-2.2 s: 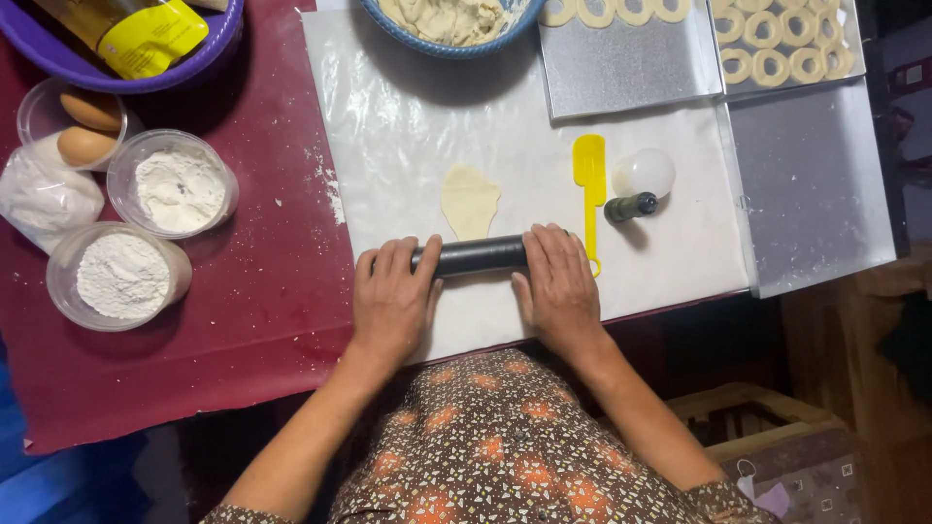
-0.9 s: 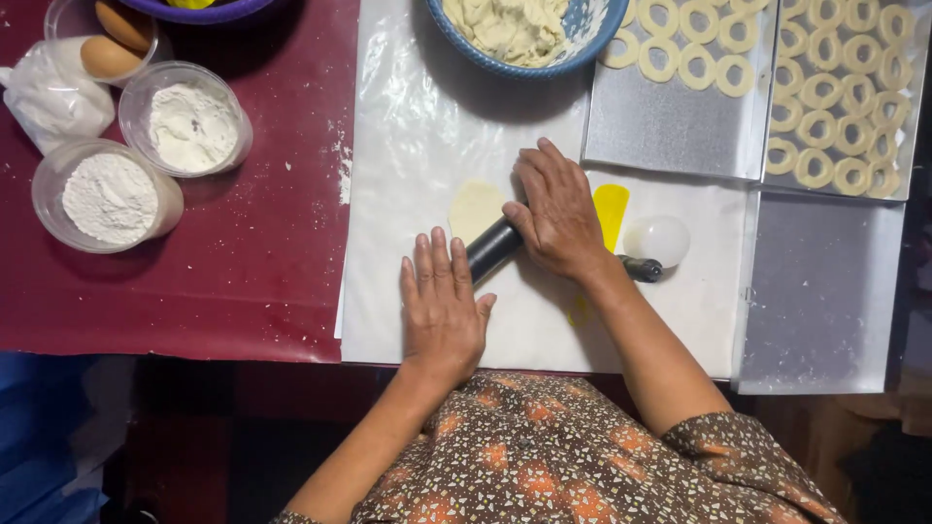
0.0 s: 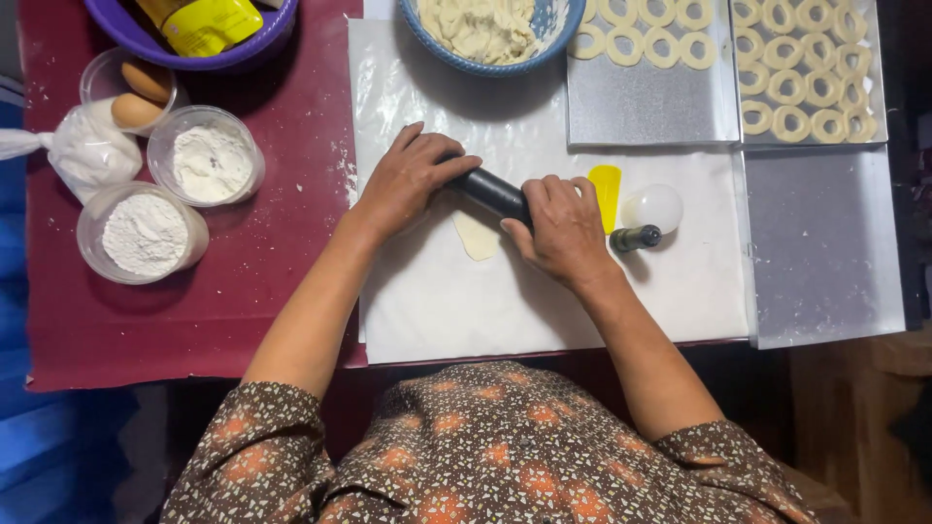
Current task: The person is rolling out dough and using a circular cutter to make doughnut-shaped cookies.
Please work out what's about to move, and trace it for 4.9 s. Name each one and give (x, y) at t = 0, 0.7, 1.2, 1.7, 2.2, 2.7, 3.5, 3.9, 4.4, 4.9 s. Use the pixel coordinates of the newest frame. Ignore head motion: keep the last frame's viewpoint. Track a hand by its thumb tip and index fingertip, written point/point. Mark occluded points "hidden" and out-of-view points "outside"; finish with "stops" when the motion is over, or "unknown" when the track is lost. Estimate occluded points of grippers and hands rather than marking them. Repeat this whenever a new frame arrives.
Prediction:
black rolling pin: (495, 194) (496, 218) (474, 249) (466, 251) (476, 190) (471, 212) (471, 270) (481, 245) (473, 197) (476, 259)
flattened piece of dough: (478, 231) (478, 231) (478, 231) (478, 231) (501, 200) (494, 201) (492, 220) stops
left hand: (442, 184)/(475, 159) (500, 168)/(496, 123) (453, 239)/(453, 181) (432, 247)/(434, 197) (457, 135)/(450, 94) (455, 173)/(441, 123) (429, 287)/(433, 243) (450, 274)/(441, 233) (456, 199)/(438, 181) (460, 281)/(427, 230)
right hand: (508, 225)/(528, 198) (516, 221)/(554, 187) (472, 296)/(518, 244) (467, 297)/(504, 242) (506, 168)/(526, 144) (490, 203)/(523, 160) (501, 323)/(521, 270) (540, 266)/(529, 225) (487, 148)/(504, 130) (500, 254)/(534, 201)

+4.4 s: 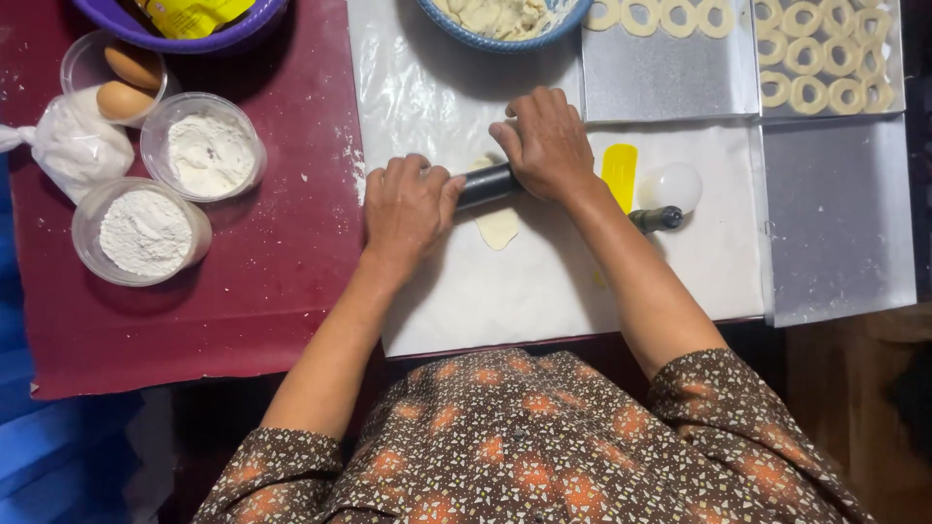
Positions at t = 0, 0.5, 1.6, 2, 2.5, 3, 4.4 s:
black rolling pin: (482, 185) (488, 250) (499, 182) (491, 210) (471, 252) (488, 211) (467, 261)
left hand: (465, 188)/(445, 169) (473, 273)/(436, 222) (482, 153)/(472, 131) (486, 178)/(487, 124) (441, 267)/(445, 215) (459, 205)/(464, 176) (443, 280)/(459, 232)
right hand: (495, 132)/(512, 112) (512, 244)/(547, 187) (526, 171)/(547, 142) (509, 224)/(555, 182) (492, 317)/(505, 267) (507, 265)/(543, 211) (500, 353)/(503, 320)

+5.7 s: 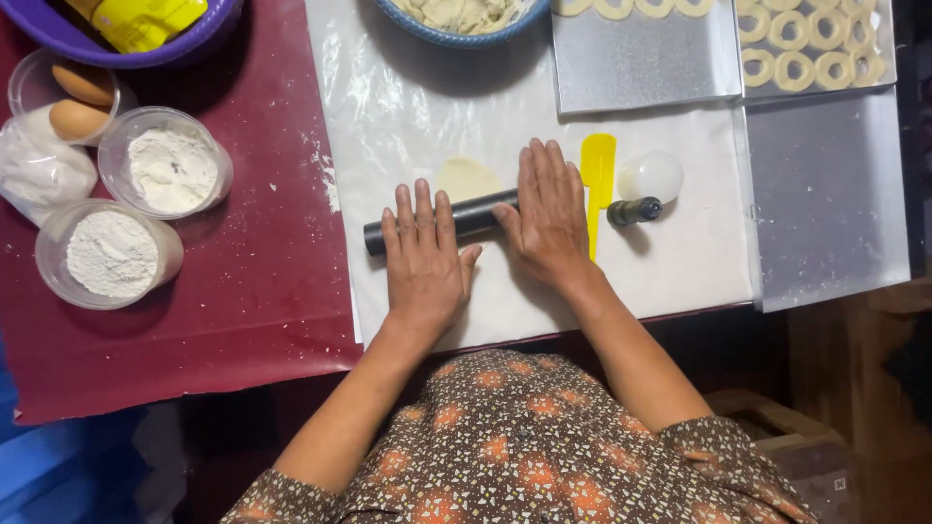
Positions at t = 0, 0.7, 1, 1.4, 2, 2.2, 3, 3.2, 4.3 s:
black rolling pin: (469, 217) (479, 286) (375, 238) (302, 212) (305, 199) (304, 202) (307, 211) stops
translucent white plastic cup: (651, 178) (651, 178) (651, 178) (651, 178) (646, 187) (645, 188) (536, 186) (481, 199) (474, 195)
left hand: (479, 247)/(438, 193) (458, 317)/(449, 273) (372, 297)/(338, 256) (318, 259)/(274, 232) (322, 248)/(272, 217) (325, 249)/(272, 215) (412, 236)/(407, 195) (416, 237)/(409, 196) (421, 233)/(417, 196)
right hand: (496, 206)/(528, 151) (550, 314)/(551, 288) (684, 228)/(683, 206) (700, 209)/(662, 170) (685, 189)/(660, 168) (678, 200)/(654, 157) (550, 213)/(550, 140) (493, 226)/(485, 158) (517, 159)/(509, 120)

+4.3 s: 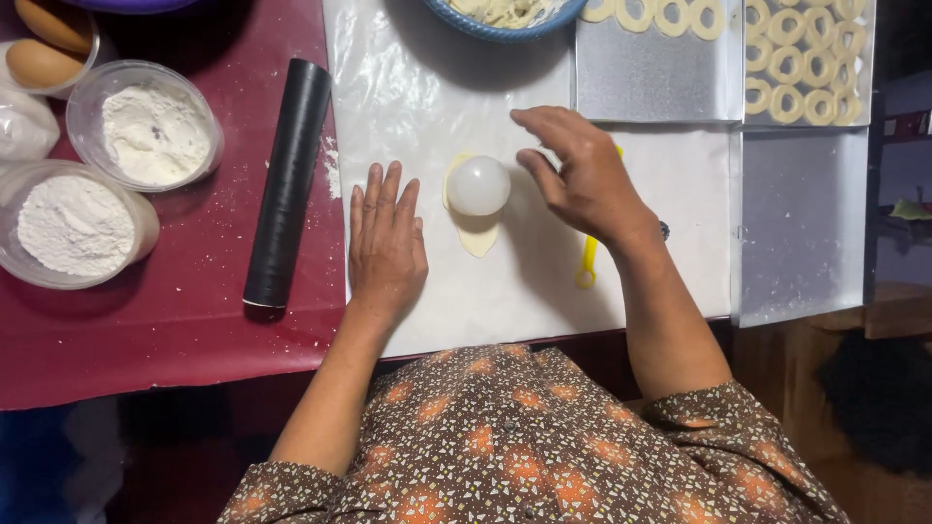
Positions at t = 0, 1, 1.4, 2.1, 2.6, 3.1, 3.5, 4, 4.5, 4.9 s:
translucent white plastic cup: (478, 186) (472, 188) (471, 187) (474, 189) (475, 187) (538, 187) (739, 193) (718, 210) (712, 210) (706, 211)
small dark bottle: (661, 230) (661, 230) (661, 230) (661, 230) (661, 230) (661, 230) (661, 230) (661, 230) (663, 224) (516, 189)
left hand: (415, 222)/(414, 183) (478, 264)/(411, 173) (479, 264)/(412, 173) (478, 263)/(414, 172) (481, 264)/(415, 172) (475, 264)/(414, 173) (471, 261)/(415, 178) (464, 255)/(414, 181) stops
right hand: (526, 153)/(521, 113) (494, 221)/(462, 166) (475, 220)/(472, 157) (508, 210)/(454, 175) (499, 216)/(457, 172) (562, 209)/(512, 172) (730, 219)/(756, 157) (726, 220)/(753, 171) (655, 229)/(668, 198) (519, 198)/(517, 164)

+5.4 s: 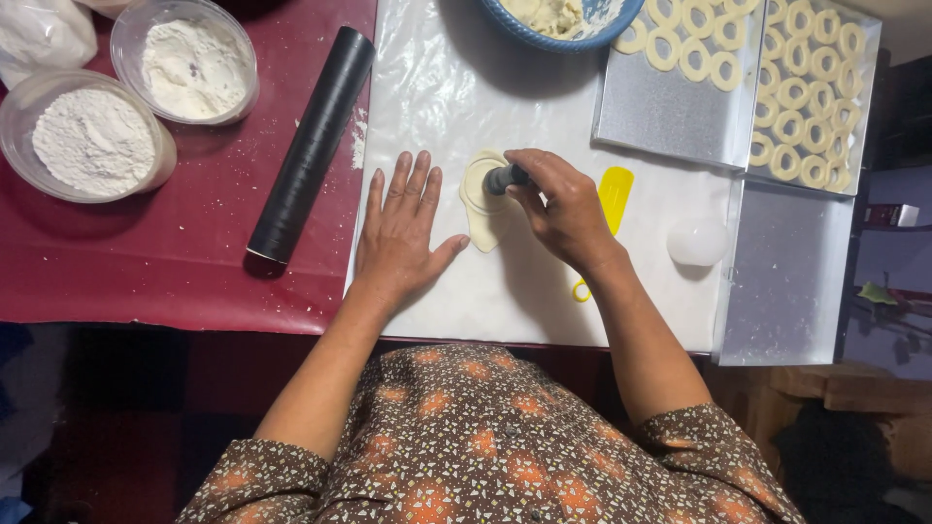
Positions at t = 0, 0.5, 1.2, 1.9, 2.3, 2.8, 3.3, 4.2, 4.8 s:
small dark bottle: (510, 178) (505, 177) (505, 178) (503, 178) (505, 178) (507, 181) (608, 220) (631, 223) (631, 223)
flattened piece of dough: (484, 199) (484, 199) (484, 199) (484, 199) (484, 199) (484, 199) (484, 199) (500, 202) (502, 229)
left hand: (466, 239)/(434, 165) (467, 239)/(435, 164) (469, 239)/(437, 164) (469, 239)/(438, 164) (469, 240)/(438, 165) (470, 239)/(439, 166) (452, 210)/(444, 160) (489, 149)/(489, 146) (485, 253)/(485, 236)
right hand: (511, 187)/(510, 155) (508, 188)/(505, 154) (508, 190)/(501, 156) (504, 188)/(506, 161) (505, 186)/(508, 159) (507, 187)/(503, 158) (606, 227)/(612, 195) (520, 154)/(524, 148) (524, 258)/(528, 245)

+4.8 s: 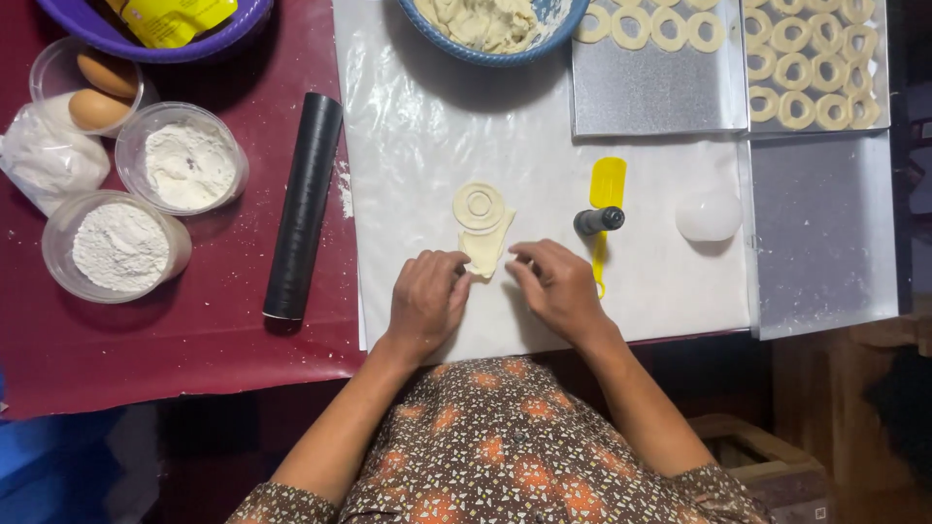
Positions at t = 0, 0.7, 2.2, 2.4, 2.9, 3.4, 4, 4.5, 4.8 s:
small dark bottle: (599, 220) (599, 220) (599, 220) (599, 220) (599, 220) (602, 222) (642, 212) stops
yellow plastic spatula: (603, 213) (603, 213) (603, 213) (603, 213) (603, 213) (603, 213) (634, 210) (642, 206) (735, 231)
flattened piece of dough: (484, 249) (476, 249) (489, 257) (486, 266) (481, 290) hidden hidden hidden (437, 285)
left hand: (468, 276)/(463, 261) (451, 254)/(460, 233) (489, 282)/(482, 270) (480, 275)/(471, 272) (477, 294)/(481, 263) (480, 282)/(480, 274) (471, 279)/(476, 273) (457, 271)/(460, 261) (461, 284)/(451, 253)
right hand: (506, 273)/(508, 260) (473, 296)/(462, 277) (480, 208)/(484, 205) (483, 218)/(489, 214) (487, 287)/(483, 275) (580, 227)/(615, 200) (633, 246)/(667, 209) (645, 250)/(657, 246) (702, 267)/(722, 266)

